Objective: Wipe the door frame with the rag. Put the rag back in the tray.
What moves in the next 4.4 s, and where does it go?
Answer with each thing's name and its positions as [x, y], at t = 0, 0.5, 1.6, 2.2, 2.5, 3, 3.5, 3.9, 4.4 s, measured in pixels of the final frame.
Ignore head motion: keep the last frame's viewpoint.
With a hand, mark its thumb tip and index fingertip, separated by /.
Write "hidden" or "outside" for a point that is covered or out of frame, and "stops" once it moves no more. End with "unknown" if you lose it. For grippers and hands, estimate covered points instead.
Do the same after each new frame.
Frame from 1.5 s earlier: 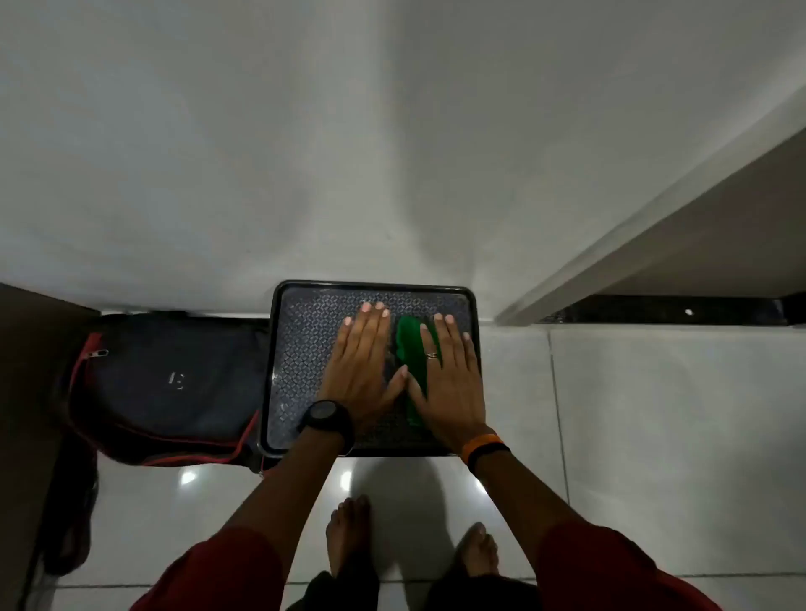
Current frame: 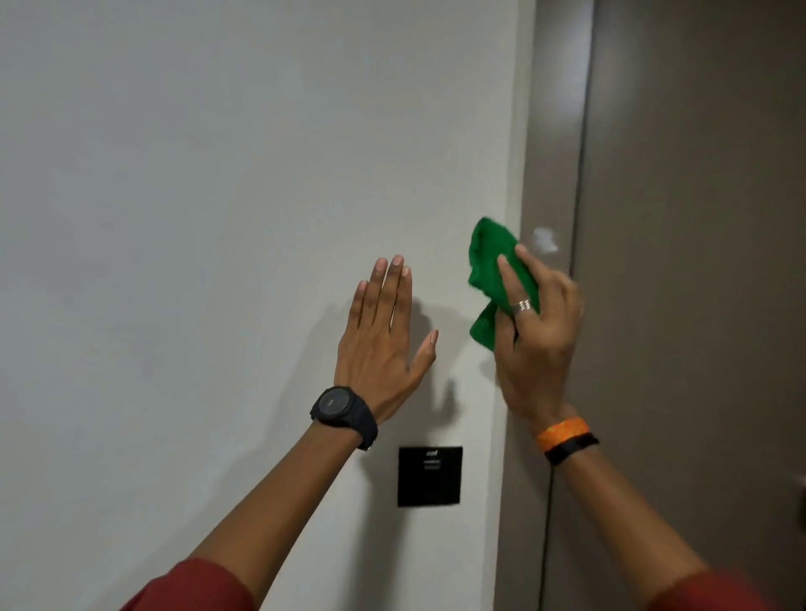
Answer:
green rag: [499, 280] [548, 280] [549, 328] [545, 371] [553, 280] [545, 344] [532, 331] [477, 517] outside
left hand: [430, 326]/[399, 267] [465, 304]/[448, 251] [477, 345]/[469, 296] [478, 346]/[469, 297] [476, 345]/[470, 297] [475, 352]/[469, 302] [468, 367]/[463, 316] [420, 522]/[414, 463] outside
right hand: [523, 304]/[515, 258] [511, 263]/[541, 225] [511, 322]/[542, 282] [502, 366]/[534, 325] [517, 279]/[549, 244] [505, 349]/[533, 310] [510, 344]/[518, 319] [470, 529]/[476, 503] outside

